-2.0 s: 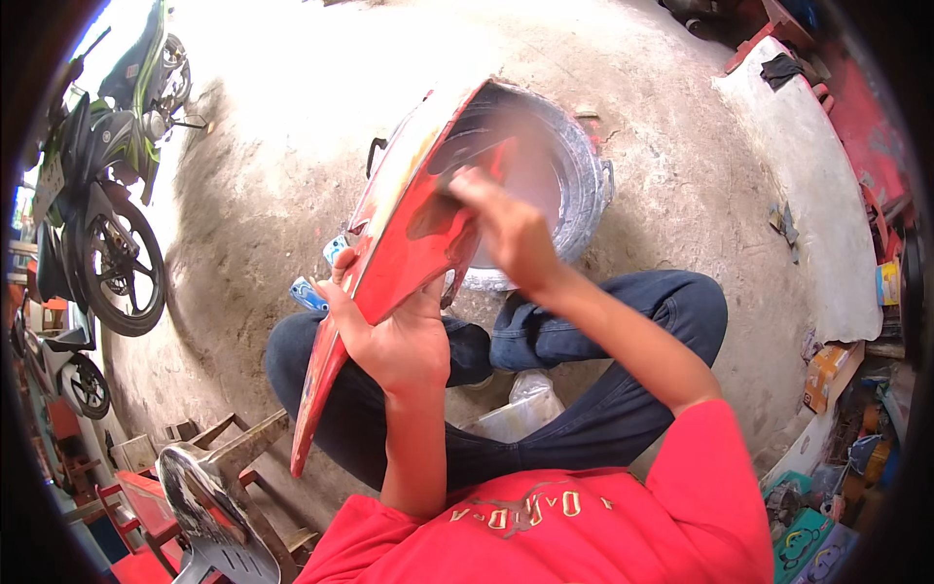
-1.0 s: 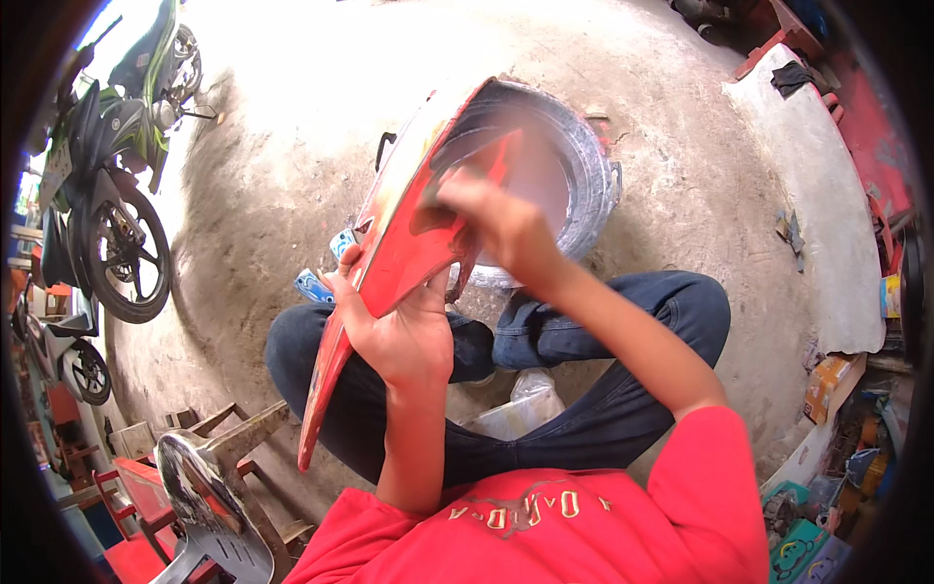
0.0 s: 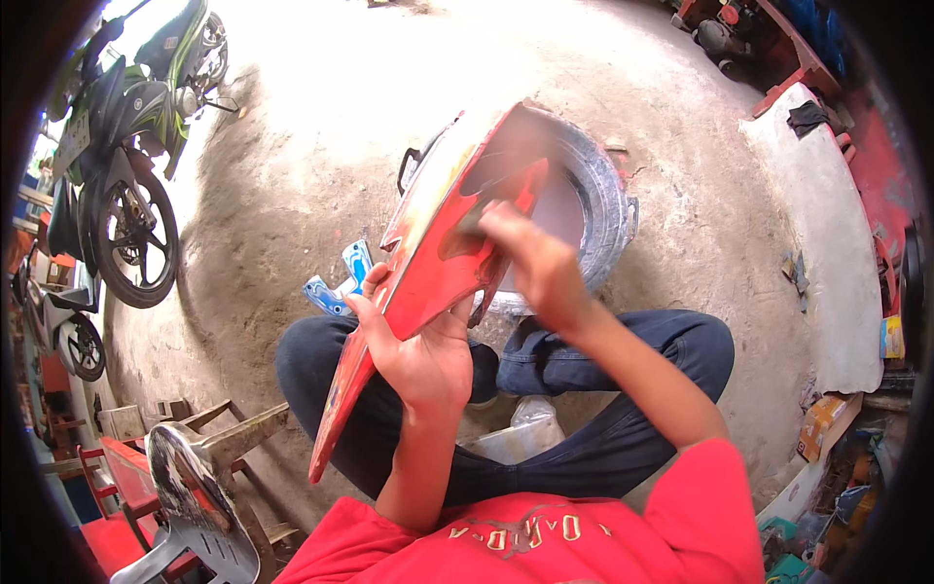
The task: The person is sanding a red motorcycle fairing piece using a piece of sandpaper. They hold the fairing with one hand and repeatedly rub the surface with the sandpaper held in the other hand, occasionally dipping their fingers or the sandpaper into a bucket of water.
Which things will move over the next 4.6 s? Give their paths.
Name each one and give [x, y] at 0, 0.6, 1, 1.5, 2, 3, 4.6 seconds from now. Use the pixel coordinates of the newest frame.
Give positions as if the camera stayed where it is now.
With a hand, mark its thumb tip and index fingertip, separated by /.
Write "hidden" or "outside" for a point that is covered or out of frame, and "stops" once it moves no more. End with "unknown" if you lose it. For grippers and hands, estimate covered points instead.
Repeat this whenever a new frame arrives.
gray sandpaper piece: [476, 219] [448, 246] [461, 220] [464, 198] [475, 214] [438, 234] [485, 198]
right hand: [507, 246]/[491, 220] [488, 264]/[458, 247] [488, 245]/[472, 219] [494, 227]/[473, 204] [502, 241]/[487, 216] [469, 254]/[453, 221] [508, 239]/[489, 213]

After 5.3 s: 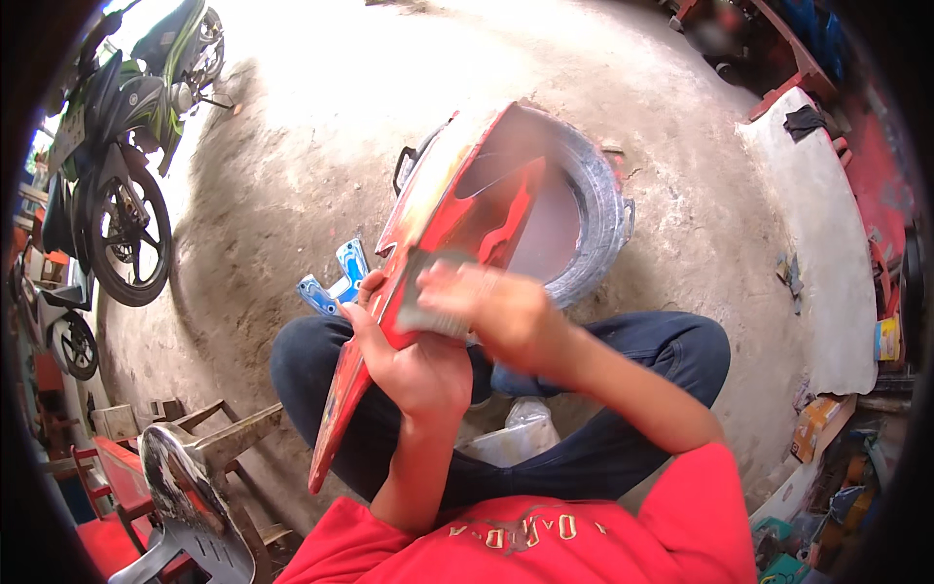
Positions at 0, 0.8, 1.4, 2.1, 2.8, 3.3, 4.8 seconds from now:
red motorcycle fairing: [410, 251] [427, 261] [426, 262] [417, 244] [407, 268] [423, 265] [427, 262]
gray sandpaper piece: [429, 292] [494, 202] [508, 186] [418, 282] [448, 278] [501, 189] [505, 192]
right hand: [460, 308]/[432, 292] [514, 233]/[500, 204] [529, 223]/[515, 194] [450, 309]/[418, 284] [477, 306]/[444, 284] [520, 224]/[505, 199] [518, 231]/[500, 207]

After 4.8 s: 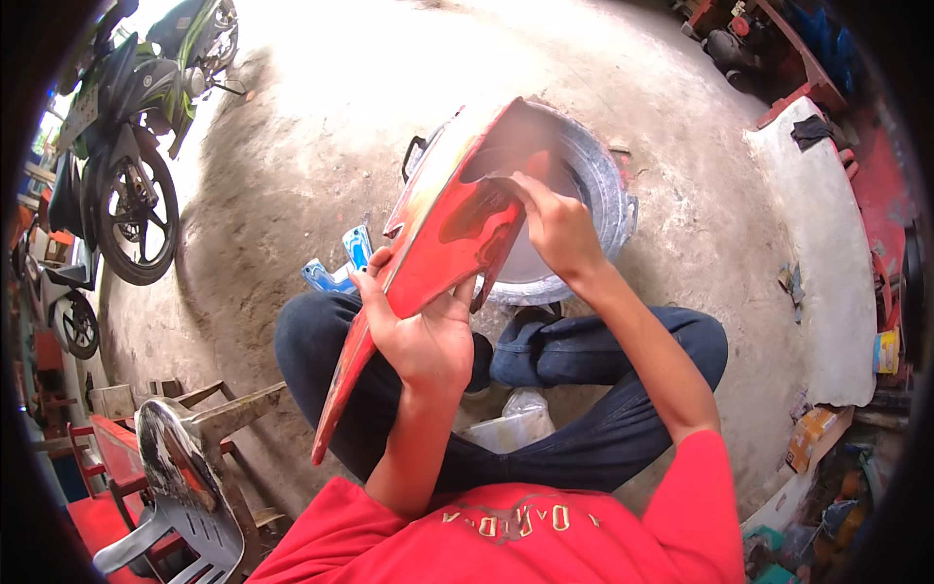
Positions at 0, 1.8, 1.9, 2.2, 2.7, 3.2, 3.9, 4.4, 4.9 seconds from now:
red motorcycle fairing: [423, 244] [423, 244] [421, 243] [421, 246] [408, 244] [418, 245] [409, 242] [423, 248] [403, 251]
gray sandpaper piece: [501, 181] [473, 181] [481, 177] [491, 178] [434, 272] [462, 209] [414, 280] [487, 184] [429, 272]
right hand: [512, 219]/[496, 196] [465, 264]/[446, 236] [501, 215]/[490, 190] [514, 209]/[503, 186] [473, 287]/[441, 262] [484, 238]/[468, 210] [450, 306]/[420, 279] [505, 220]/[488, 200] [468, 281]/[436, 266]

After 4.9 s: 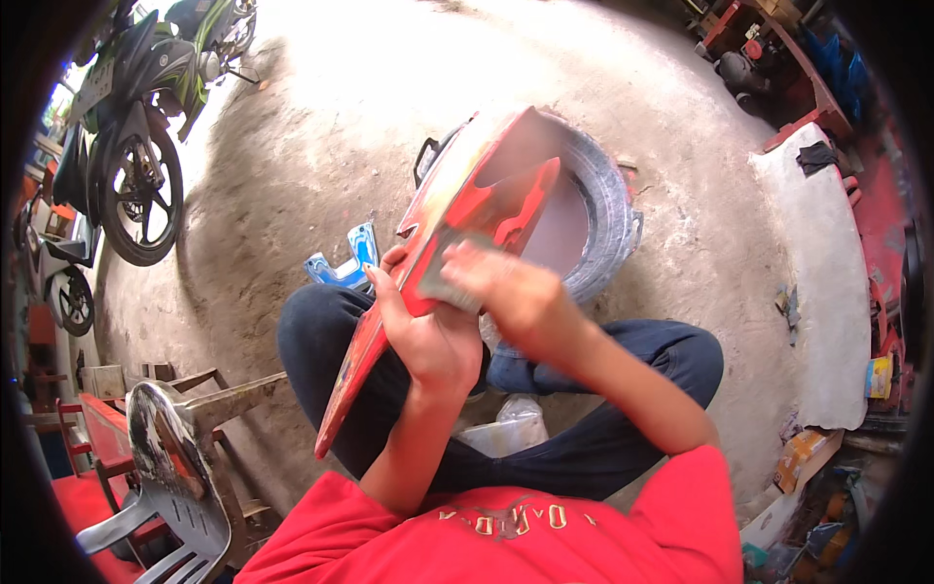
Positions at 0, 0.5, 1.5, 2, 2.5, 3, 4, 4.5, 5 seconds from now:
gray sandpaper piece: [451, 269] [493, 206] [450, 250] [508, 192] [453, 264] [512, 188] [500, 197] [475, 234] [470, 232]
right hand: [488, 281]/[459, 263] [518, 232]/[503, 203] [480, 280]/[460, 249] [520, 228]/[505, 200] [478, 285]/[459, 260] [527, 227]/[511, 195] [518, 230]/[499, 204] [505, 259]/[482, 232] [497, 266]/[476, 232]

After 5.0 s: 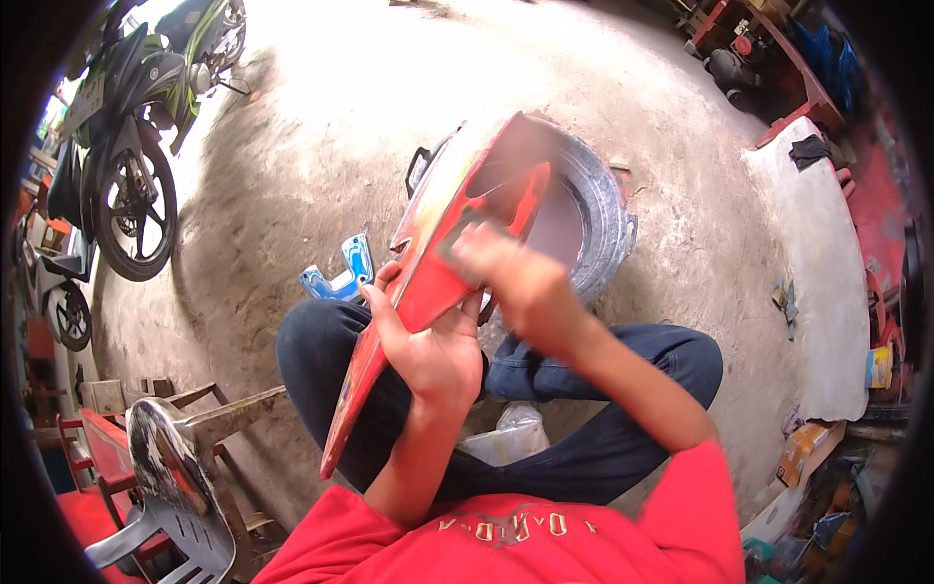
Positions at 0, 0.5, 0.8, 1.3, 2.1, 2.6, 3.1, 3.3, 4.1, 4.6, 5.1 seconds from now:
gray sandpaper piece: [460, 245] [501, 206] [484, 224] [440, 280] [490, 194] [450, 275] [516, 195] [451, 268] [497, 201] [460, 227] [454, 255]
right hand: [488, 278]/[465, 245] [520, 237]/[510, 208] [515, 254]/[500, 225] [477, 300]/[445, 279] [508, 220]/[488, 198] [485, 291]/[459, 269] [530, 230]/[512, 207] [494, 285]/[460, 270] [520, 226]/[505, 202] [492, 249]/[467, 227] [485, 279]/[462, 261]

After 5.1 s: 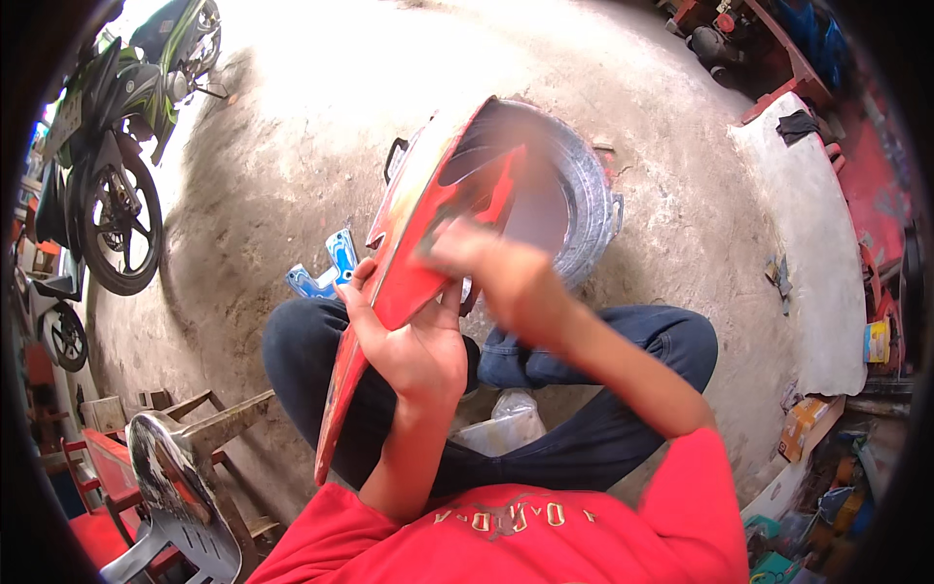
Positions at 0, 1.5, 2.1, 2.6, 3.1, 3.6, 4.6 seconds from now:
gray sandpaper piece: [433, 245] [420, 275] [485, 185] [441, 252] [435, 252] [473, 197] [497, 177]
right hand: [467, 268]/[441, 251] [475, 252]/[451, 234] [507, 228]/[480, 201] [488, 260]/[465, 233] [477, 279]/[450, 253] [488, 242]/[468, 215] [509, 219]/[488, 193]

